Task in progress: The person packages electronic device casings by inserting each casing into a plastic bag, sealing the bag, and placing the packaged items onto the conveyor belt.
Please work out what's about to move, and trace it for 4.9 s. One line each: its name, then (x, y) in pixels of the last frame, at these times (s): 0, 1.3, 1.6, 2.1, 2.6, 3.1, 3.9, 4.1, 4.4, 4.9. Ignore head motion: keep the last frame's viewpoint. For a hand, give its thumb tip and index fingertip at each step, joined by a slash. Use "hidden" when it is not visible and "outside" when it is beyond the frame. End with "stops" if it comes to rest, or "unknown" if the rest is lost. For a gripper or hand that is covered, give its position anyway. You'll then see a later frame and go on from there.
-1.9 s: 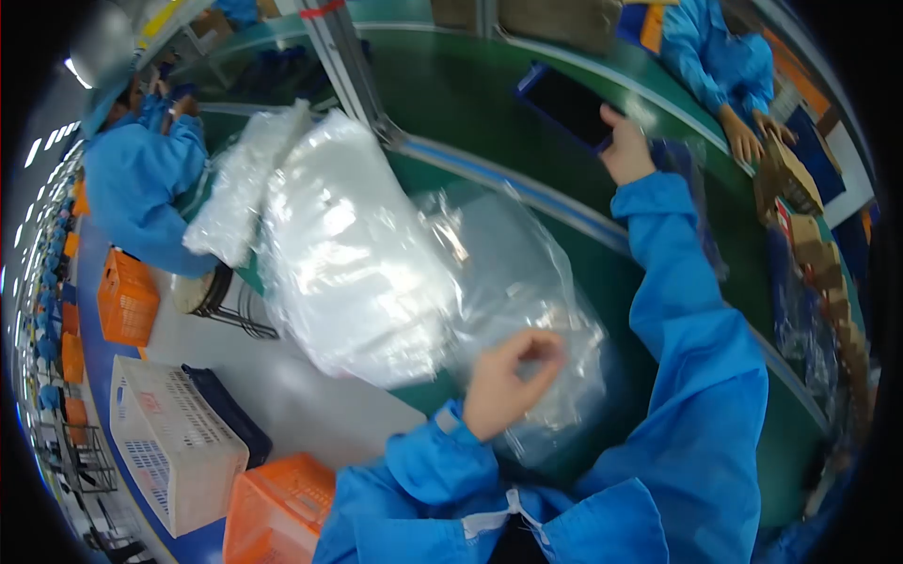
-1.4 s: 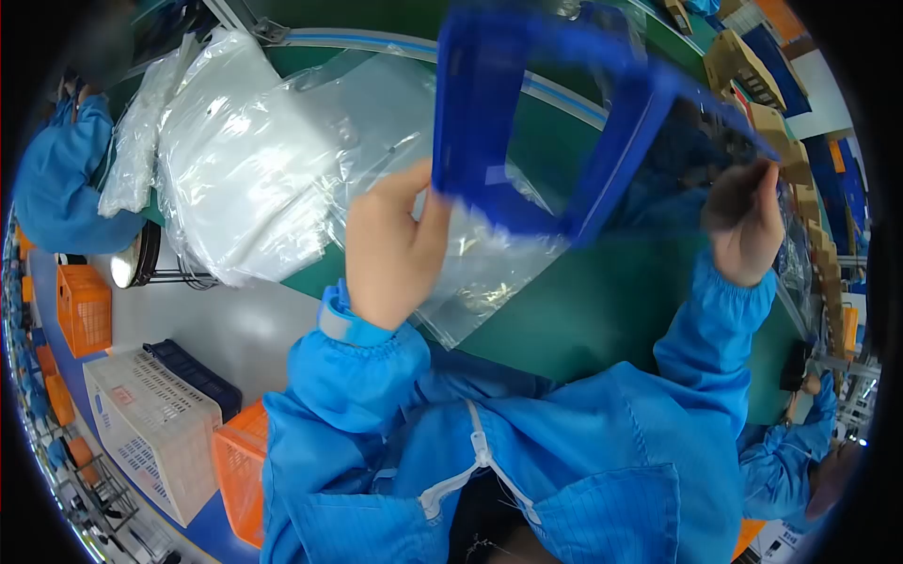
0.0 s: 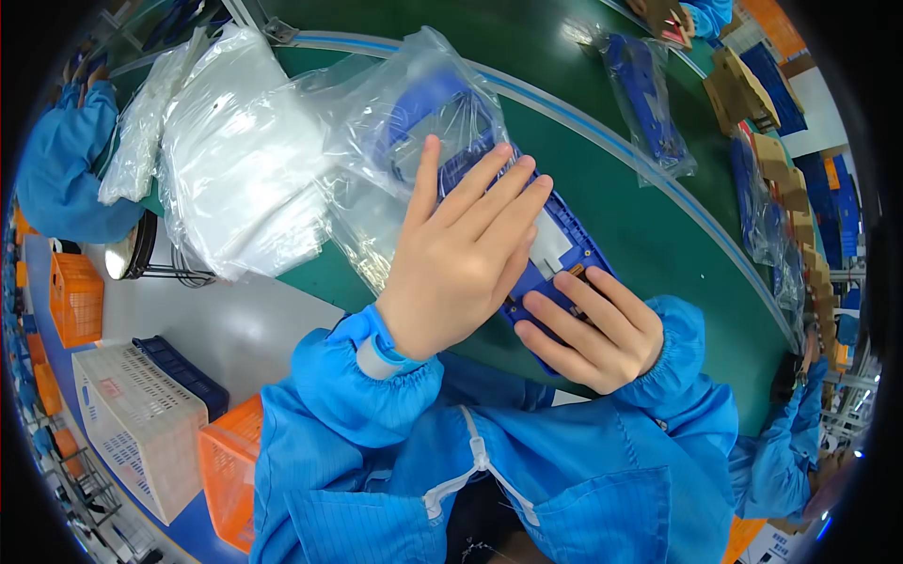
blue device casing: (508, 219) (457, 208) (448, 181) (424, 104) (497, 10) (553, 53) stops
clear plastic bag: (416, 141) (374, 108) (388, 102) (434, 131) (504, 16) (568, 61) stops
clear plastic bag: hidden hidden hidden (390, 222) (378, 166) (375, 158) (334, 126) (299, 108) (337, 144) (335, 130)
left hand: (509, 224)/(542, 181) (388, 174)/(359, 158) (464, 234)/(444, 224) (544, 315)/(551, 295) (452, 264)/(438, 251) (398, 199)/(399, 195) (367, 199)/(377, 183) (345, 196)/(364, 184) (382, 214)/(391, 223) (370, 184)/(373, 174)
right hand: (555, 334)/(529, 318) (517, 321)/(507, 313) (511, 298)/(501, 284) (501, 190)/(467, 162) (515, 66)/(509, 31) (425, 211)/(434, 204) (346, 2)/(340, 18) outside outside/(288, 1) outside

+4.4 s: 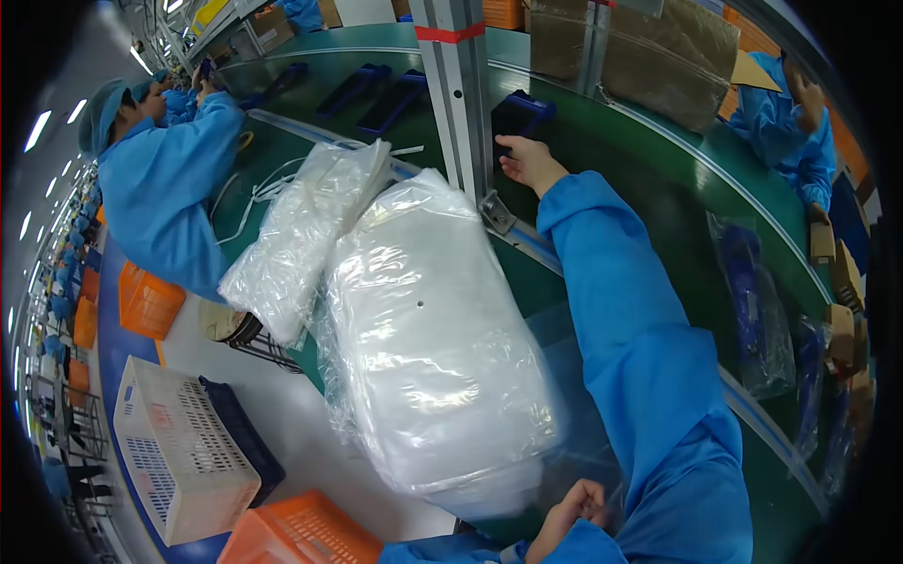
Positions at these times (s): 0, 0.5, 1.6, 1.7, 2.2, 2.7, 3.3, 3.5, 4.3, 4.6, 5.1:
blue device casing: (514, 124) (663, 184) (689, 550) (688, 555) (683, 537) (656, 501) (661, 490) (661, 481) (669, 421) (688, 327) (684, 256)
clear plastic bag: (578, 423) (626, 476) (647, 538) (647, 538) (643, 524) (659, 517) (674, 519) (668, 495) (663, 445) (686, 353) (691, 265)
clear plastic bag: hidden hidden hidden hidden hidden hidden hidden hidden (581, 467) (581, 467) (608, 436)
left hand: (594, 497)/(592, 498) (619, 506)/(623, 494) (651, 495)/(664, 471) (660, 503)/(669, 476) (683, 518)/(708, 494) outside/(730, 554) outside/(673, 557) (655, 538)/(649, 518) (601, 503)/(614, 489) (608, 511)/(627, 489) (616, 503)/(621, 492)
right hand: (497, 137)/(504, 143) (690, 170)/(678, 161) (720, 548)/(721, 538) (713, 552)/(709, 547) outside/(682, 559) (647, 537)/(654, 516) (660, 512)/(674, 488) (661, 503)/(680, 481) (663, 471)/(661, 447) (692, 376)/(690, 340) (673, 291)/(683, 256)

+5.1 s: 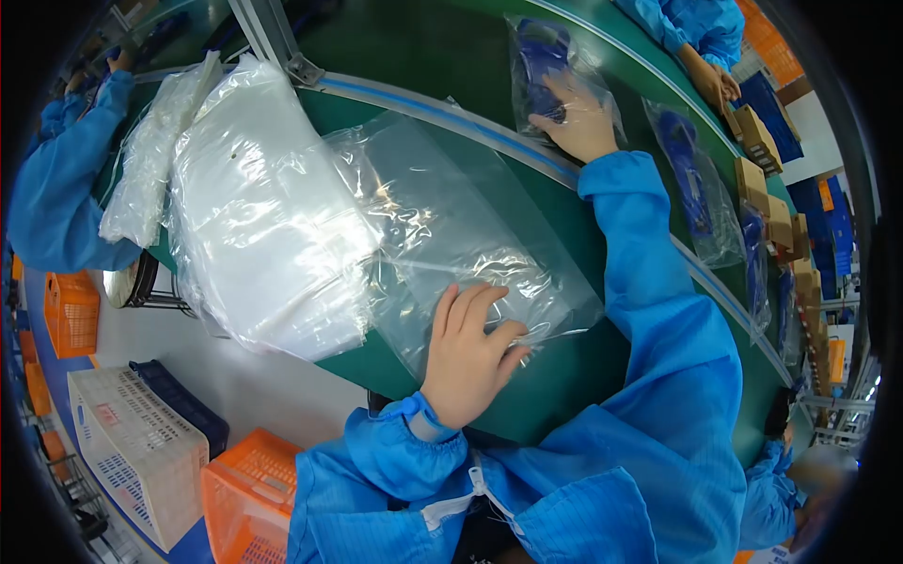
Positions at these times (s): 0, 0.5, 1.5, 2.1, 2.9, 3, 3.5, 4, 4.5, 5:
blue device casing: (547, 78) (621, 146) stops
blue device casing: hidden hidden (314, 17) (314, 17) (321, 21) (327, 24) (399, 21) (559, 139) (601, 320) (561, 333)
clear plastic bag: (557, 85) (632, 155) stops
clear plastic bag: (473, 254) (478, 281) (447, 271) (413, 229) (376, 213) (372, 215) (402, 216) (457, 275) (466, 281) (469, 238)
left hand: (521, 351)/(521, 333) (486, 319)/(486, 315) (382, 279)/(389, 272) (429, 315)/(422, 302) (454, 323)/(435, 319) (454, 320)/(432, 316) (440, 302)/(416, 288) (441, 253)/(448, 244) (453, 228)/(467, 210) (471, 227)/(476, 197)
right hand: (543, 115)/(549, 79) (572, 284)/(578, 300) (513, 321)/(527, 321) (438, 91)/(433, 100) (324, 33)/(336, 39) (327, 35)/(341, 41) (430, 2)/(425, 6) (731, 188)/(692, 146) (695, 369)/(684, 316) (594, 396)/(589, 392)

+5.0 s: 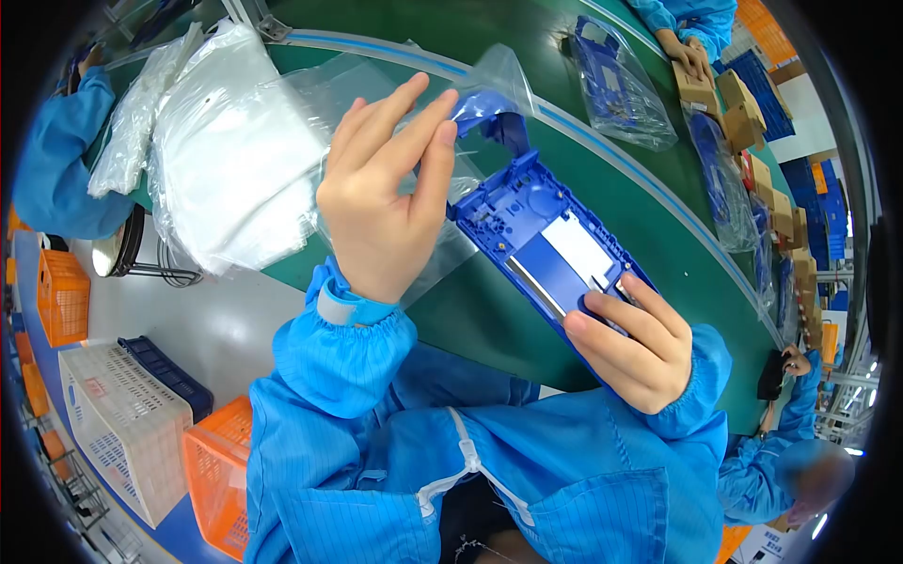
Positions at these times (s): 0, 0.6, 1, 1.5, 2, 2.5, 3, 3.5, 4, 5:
blue device casing: (547, 247) (487, 175) (475, 177) (449, 154) (446, 155) (415, 192) (387, 167) (405, 121) (419, 94) (509, 30)
clear plastic bag: (444, 148) (385, 78) (381, 95) (358, 105) (372, 113) (330, 144) (389, 168) (421, 131) (432, 122) (513, 35)
left hand: (445, 131)/(450, 99) (463, 183)/(479, 144) (457, 195)/(477, 164) (486, 231)/(493, 190) (462, 223)/(466, 208) (465, 201)/(458, 193) (563, 352)/(553, 331) (517, 275)/(493, 248) (485, 276)/(495, 264) (65, 428)/(64, 298)
right hand: (589, 336)/(583, 329) (547, 299)/(521, 278) (540, 292)/(514, 275) (515, 278)/(489, 259) (526, 278)/(503, 254) (502, 295)/(475, 279) (464, 263)/(421, 225) (471, 191)/(455, 144) (473, 151)/(472, 121) (519, 77)/(508, 45)

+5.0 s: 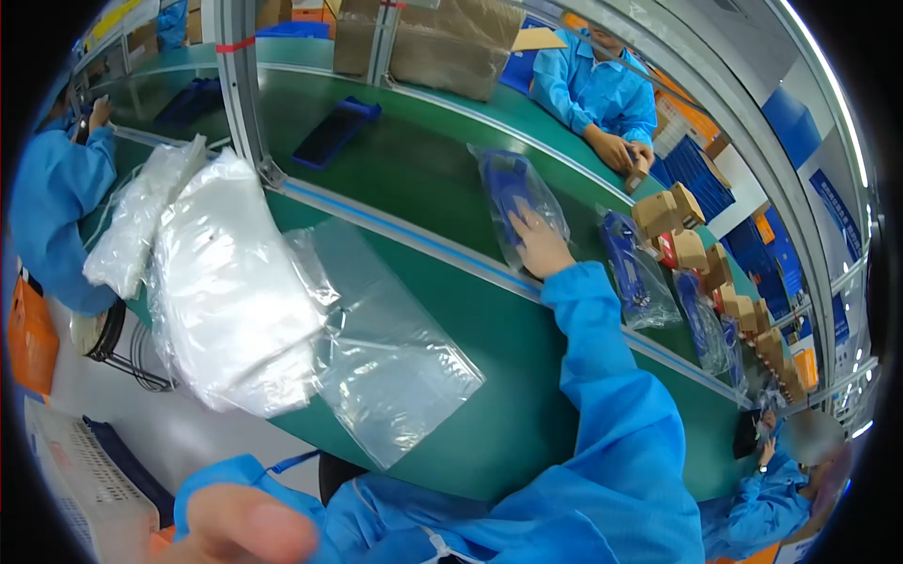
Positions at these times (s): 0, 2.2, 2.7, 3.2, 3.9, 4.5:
blue device casing: (515, 202) (555, 228) stops
clear plastic bag: (519, 207) (560, 233) stops
clear plastic bag: (388, 360) (388, 360) (388, 360) (389, 323) (376, 298) (387, 314)

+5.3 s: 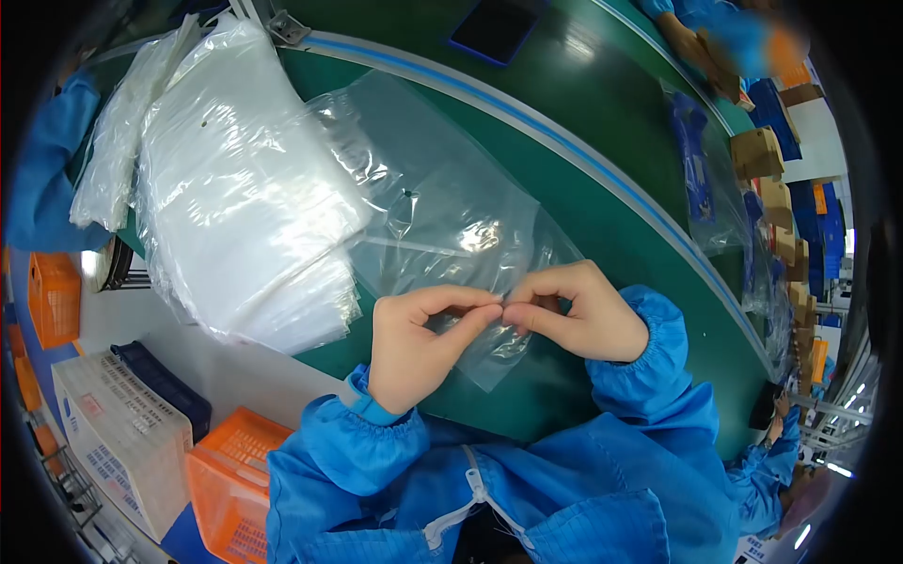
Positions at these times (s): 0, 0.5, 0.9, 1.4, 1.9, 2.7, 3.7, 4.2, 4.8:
blue device casing: (497, 25) (497, 25) (497, 25) (517, 24) (576, 39) (602, 386) (511, 266) (636, 99) (644, 103)
clear plastic bag: (466, 261) (456, 252) (470, 240) (442, 212) (466, 239) (467, 231) (472, 239) (612, 102) (633, 109)
left hand: (487, 311)/(489, 300) (445, 282)/(449, 271) (414, 267)/(419, 261) (423, 267)/(427, 262) (423, 252)/(425, 249) (428, 244)/(444, 228) (592, 409)/(624, 406) (503, 332)/(508, 296) (481, 303)/(483, 291)
right hand: (508, 322)/(513, 315) (502, 283)/(506, 282) (547, 160)/(548, 153) (502, 51)/(539, 47) (629, 66)/(617, 49) (658, 432)/(647, 424) (515, 341)/(482, 343) (647, 158)/(632, 129) (636, 188)/(632, 165)

